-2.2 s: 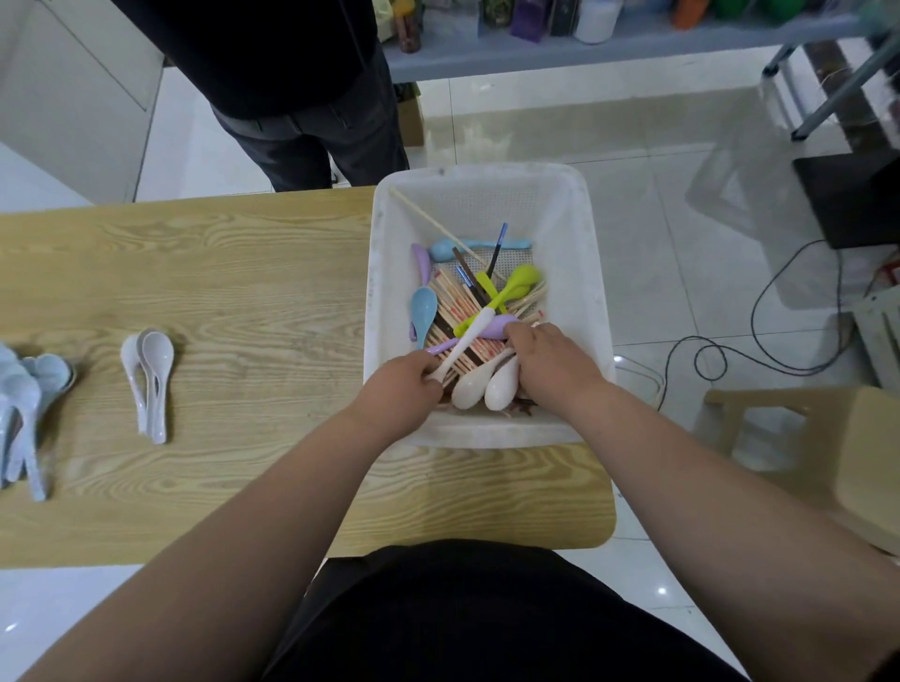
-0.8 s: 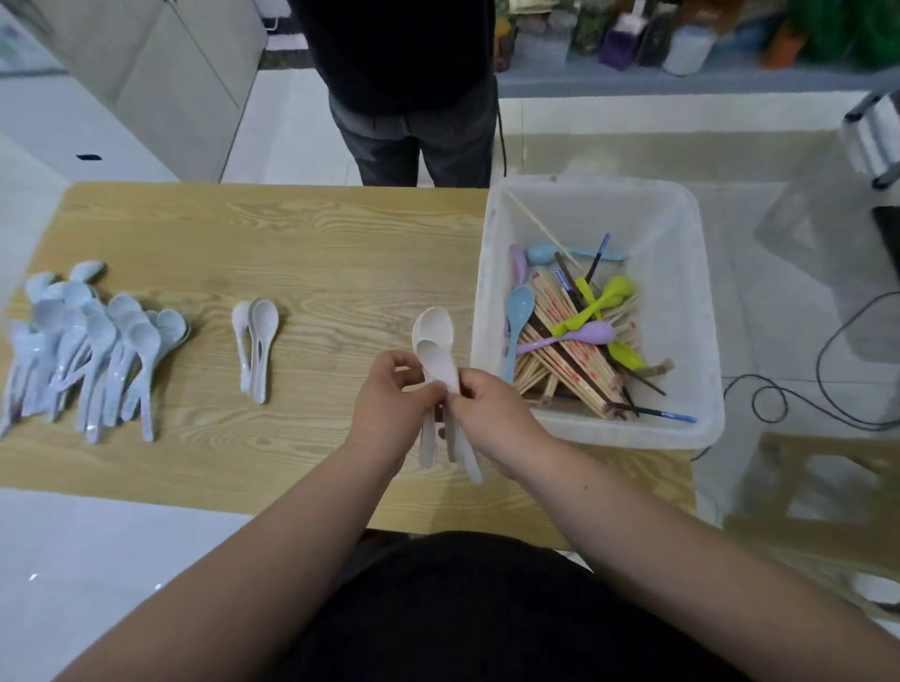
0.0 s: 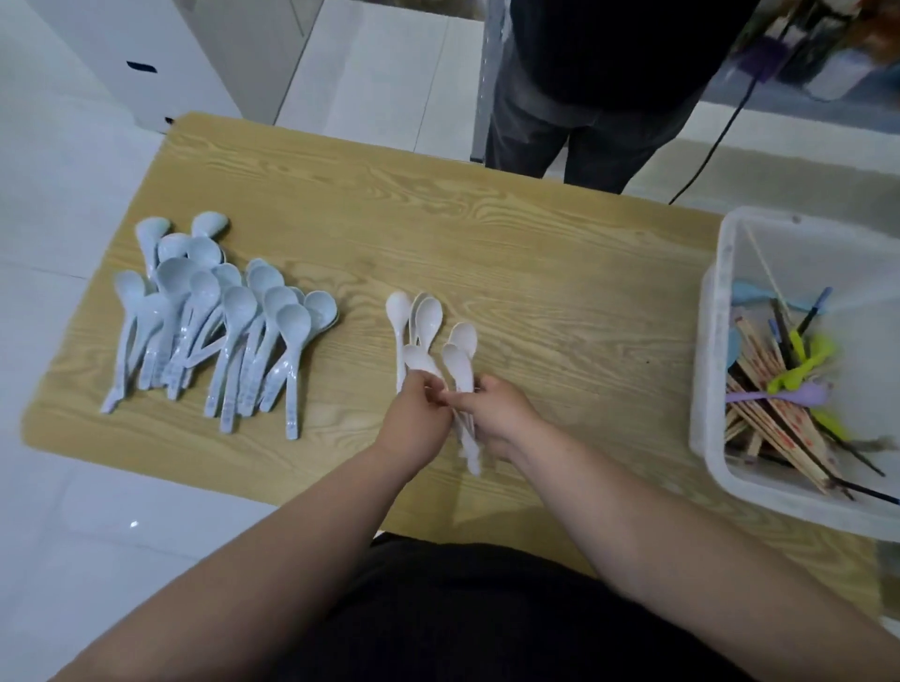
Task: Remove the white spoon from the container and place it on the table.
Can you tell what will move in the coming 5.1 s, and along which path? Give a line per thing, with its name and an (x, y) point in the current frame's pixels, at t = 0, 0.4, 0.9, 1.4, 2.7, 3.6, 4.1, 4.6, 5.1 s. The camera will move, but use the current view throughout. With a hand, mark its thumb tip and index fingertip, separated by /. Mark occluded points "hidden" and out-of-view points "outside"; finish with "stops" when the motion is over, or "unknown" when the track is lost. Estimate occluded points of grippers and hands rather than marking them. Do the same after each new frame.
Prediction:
bunch of white spoons: (453, 387) (449, 352) (414, 346) stops
pair of green spoons: (802, 363) (802, 363) (802, 363) (802, 363) (802, 363) (808, 376) (806, 382) (831, 364) outside
purple spoon: (787, 395) (787, 395) (787, 395) (787, 395) (787, 395) (791, 405) (790, 410) (803, 398) (822, 393)
left hand: (448, 409)/(443, 390) (393, 380)/(394, 344) (379, 396)/(384, 346) (383, 402)/(391, 387) (781, 432)/(770, 422) (760, 392)/(753, 376) (772, 402)/(755, 389) (768, 413)/(756, 431) (829, 424)/(819, 422)
right hand: (427, 397)/(447, 388) (459, 357)/(457, 353) (426, 381)/(427, 342) (448, 403)/(447, 367) (838, 475)/(834, 475) (845, 474)/(830, 471) (836, 470)/(831, 467) (895, 400)/(862, 412) outside

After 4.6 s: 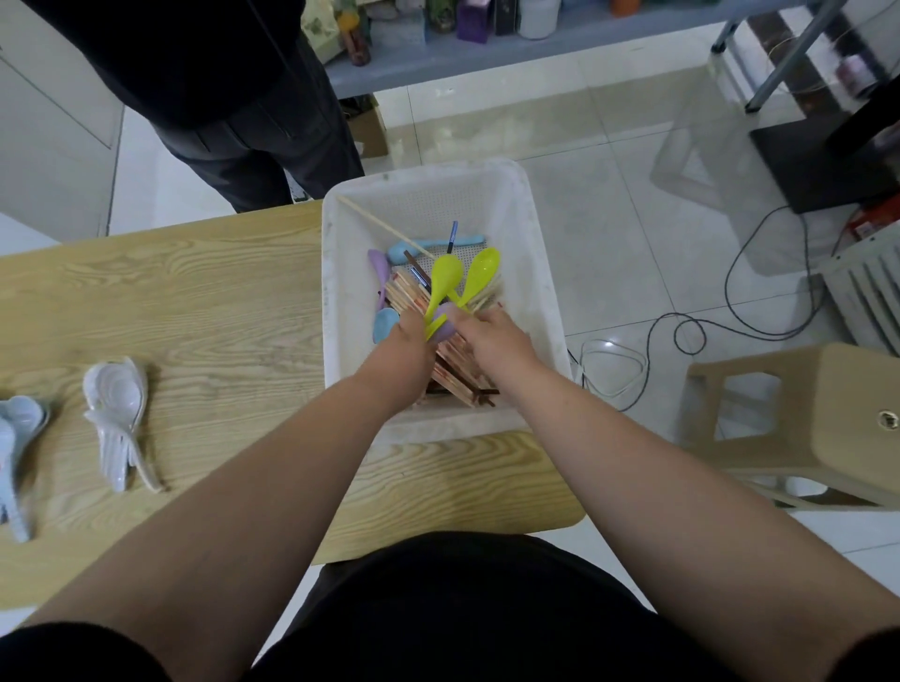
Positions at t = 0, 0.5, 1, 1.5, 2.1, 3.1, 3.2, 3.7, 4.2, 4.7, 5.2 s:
pair of green spoons: (456, 288) (489, 282) (334, 388) (242, 466) (228, 402) (218, 395) stops
purple spoon: (443, 328) (395, 325) (284, 388) (195, 463) (173, 398) (161, 397) (189, 429) stops
blue spoon: (384, 325) (384, 325) (384, 325) (384, 325) (384, 325) (384, 325) (384, 325) (379, 321) (419, 324) (365, 349) (239, 399)
green spoon: (481, 325) (481, 325) (481, 325) (481, 325) (481, 325) (481, 325) (481, 325) (459, 305) (444, 337) (401, 341) (252, 439)
left hand: (396, 355)/(420, 371) (394, 351)/(399, 351) (308, 400)/(307, 387) (230, 485)/(228, 464) (190, 422)/(197, 420) (223, 414)/(212, 382) (246, 394)/(237, 359) (401, 364)/(393, 351) (403, 364)/(390, 345) (365, 353)/(378, 365) (251, 437)/(264, 426)
right hand: (448, 308)/(452, 326) (472, 277)/(454, 278) (298, 378)/(284, 388) (226, 450)/(215, 473) (214, 418)/(231, 394) (256, 413)/(259, 399) (322, 392)/(316, 376) (479, 340)/(477, 332) (465, 341)/(464, 335) (391, 327)/(377, 316) (250, 415)/(235, 391)

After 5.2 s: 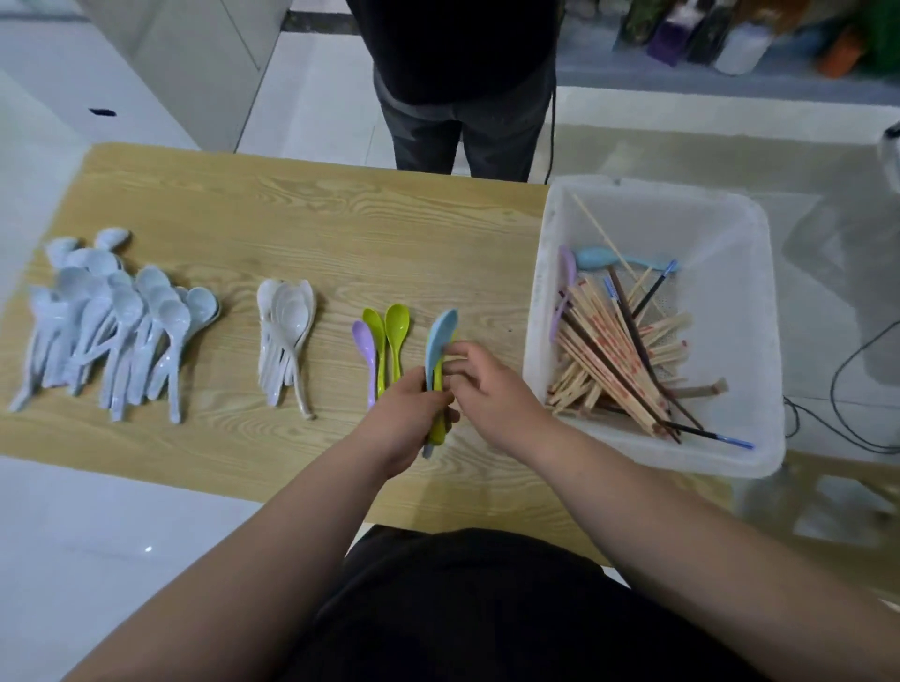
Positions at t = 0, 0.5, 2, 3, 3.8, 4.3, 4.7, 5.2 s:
blue spoon: (435, 359) (349, 339) (359, 362) (359, 362) (359, 362) (359, 362) (359, 362) (352, 342)
green spoon: (437, 401) (342, 330) (353, 337) (353, 337) (353, 337) (353, 337) (353, 337) (341, 313)
purple spoon: (565, 281) (565, 281) (565, 281) (583, 268) (546, 332) (482, 329) (440, 327) (395, 325)
blue spoon: (609, 259) (609, 259) (609, 259) (620, 239) (586, 303) (438, 343) (411, 341) (384, 331)
left hand: (446, 399)/(456, 392) (345, 369)/(345, 365) (568, 366)/(573, 351) (593, 293)/(592, 275) (558, 326)/(552, 318) (439, 374)/(433, 359) (346, 386)/(350, 356) (343, 379)/(348, 347)
right hand: (455, 379)/(440, 351) (391, 389)/(399, 374) (595, 402)/(590, 389) (652, 262)/(649, 257) (581, 346)/(583, 344) (443, 379)/(435, 358) (408, 380)/(413, 351) (369, 383)/(383, 351)

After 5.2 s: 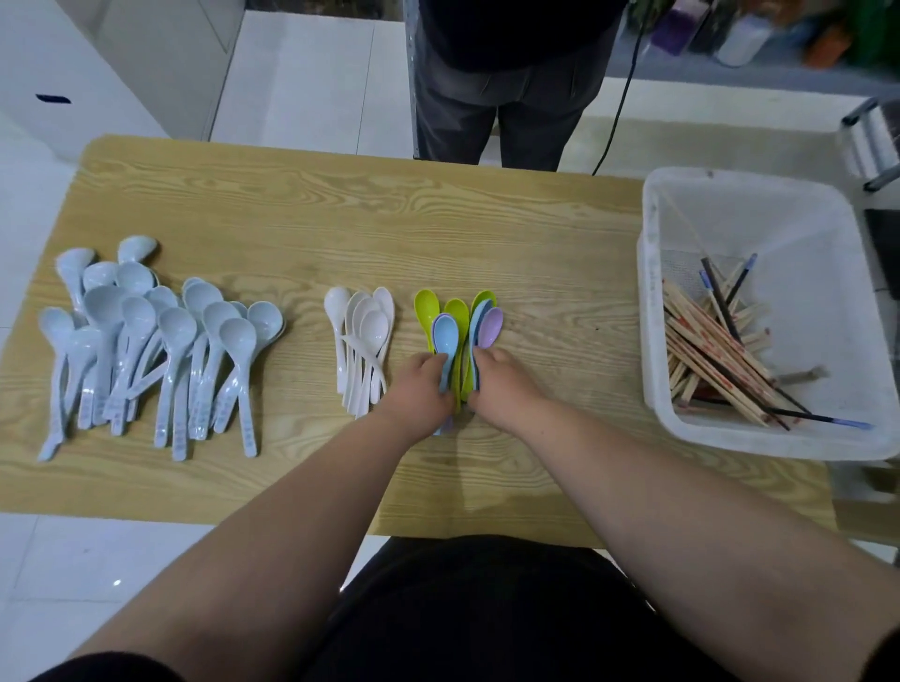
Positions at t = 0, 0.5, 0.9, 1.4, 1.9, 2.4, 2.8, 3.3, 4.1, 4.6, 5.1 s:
purple spoon: (488, 330) (487, 349) stops
bundle of chopsticks: (717, 354) (717, 354) (717, 354) (717, 354) (713, 344) (710, 347) (696, 349) (707, 347) (707, 315) (560, 314) (550, 419)
left hand: (448, 393)/(441, 357) (485, 401)/(489, 371) (660, 387)/(653, 360) (721, 398)/(701, 395) (730, 337)/(698, 349) (704, 350)/(711, 348) (703, 346)/(697, 354) (723, 353)/(722, 347) (724, 316)/(723, 308) (569, 311)/(577, 306) (573, 414)/(538, 401)
right hand: (469, 394)/(471, 358) (558, 416)/(547, 384) (703, 408)/(695, 379) (780, 405)/(767, 385) (813, 408)/(794, 395) (760, 369)/(751, 346) (724, 379)/(720, 351) (737, 371)/(722, 352) (754, 347)/(754, 321) (685, 418)/(674, 399) (654, 432)/(665, 409)

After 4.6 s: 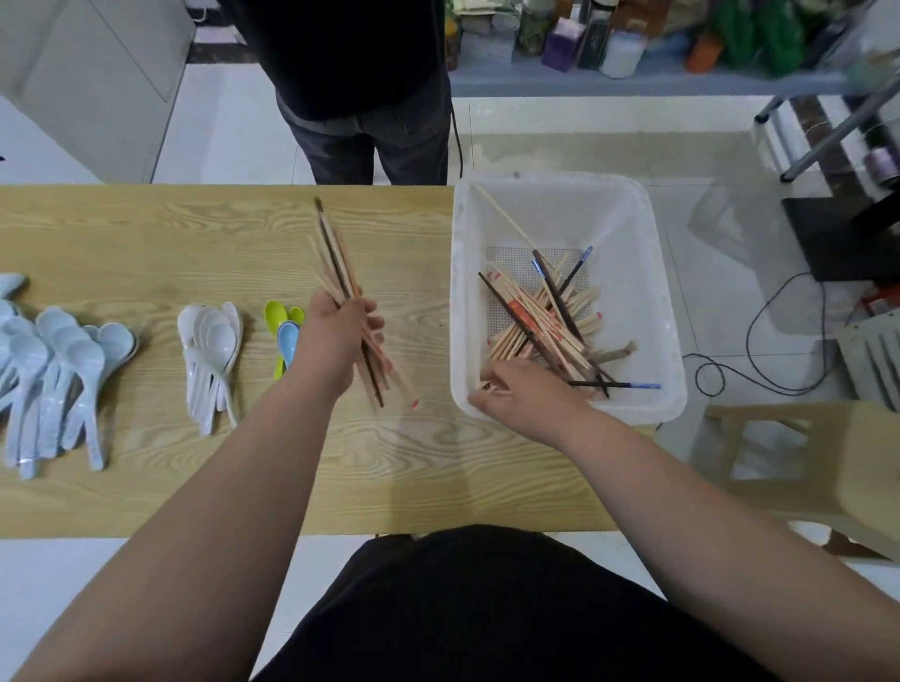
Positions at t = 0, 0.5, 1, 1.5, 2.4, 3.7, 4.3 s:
bundle of chopsticks: (353, 309) (393, 413) (393, 414) (400, 411) (396, 383) stops
bundle of chopsticks: (541, 321) (541, 321) (541, 321) (529, 309) (580, 285) (437, 294) (350, 403)
left hand: (357, 306)/(359, 300) (406, 405)/(380, 397) (407, 430)/(399, 382) (422, 382)/(405, 349) (560, 345)/(541, 336) (471, 296)/(473, 304) (360, 412)/(349, 415)
right hand: (469, 396)/(482, 382) (456, 414)/(477, 392) (453, 417)/(479, 387) (545, 357)/(557, 319) (601, 329)/(603, 329) (502, 363)/(504, 353) (378, 424)/(373, 406)

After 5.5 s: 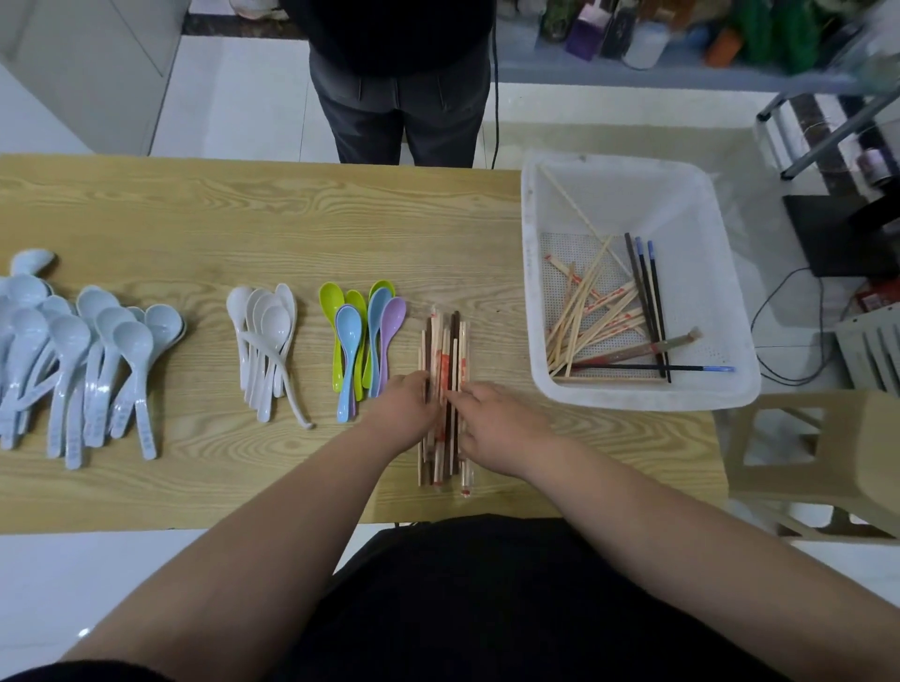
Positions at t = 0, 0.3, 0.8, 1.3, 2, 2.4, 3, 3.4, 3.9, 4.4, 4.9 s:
bundle of chopsticks: (453, 401) (455, 370) stops
bundle of chopsticks: (435, 398) (437, 373) stops
small bundle of pale chopsticks: (578, 309) (578, 309) (578, 309) (583, 300) (541, 256) (589, 251) (431, 329) (421, 382) (411, 381) (404, 362) (404, 362)
left hand: (436, 398)/(427, 382) (482, 364)/(477, 326) (594, 338)/(579, 307) (578, 321)/(570, 325) (566, 269)/(580, 272) (642, 266)/(627, 272) (456, 331)/(460, 333) (436, 379)/(415, 376) (441, 396)/(423, 356) (589, 348)/(595, 311) (588, 369)/(582, 346)
right hand: (462, 430)/(448, 385) (562, 378)/(547, 358) (653, 358)/(643, 348) (626, 328)/(604, 287) (638, 304)/(614, 301) (629, 280)/(608, 279) (511, 352)/(506, 347) (518, 382)/(503, 359) (535, 384)/(533, 337) (647, 365)/(635, 334) (661, 355)/(641, 354)

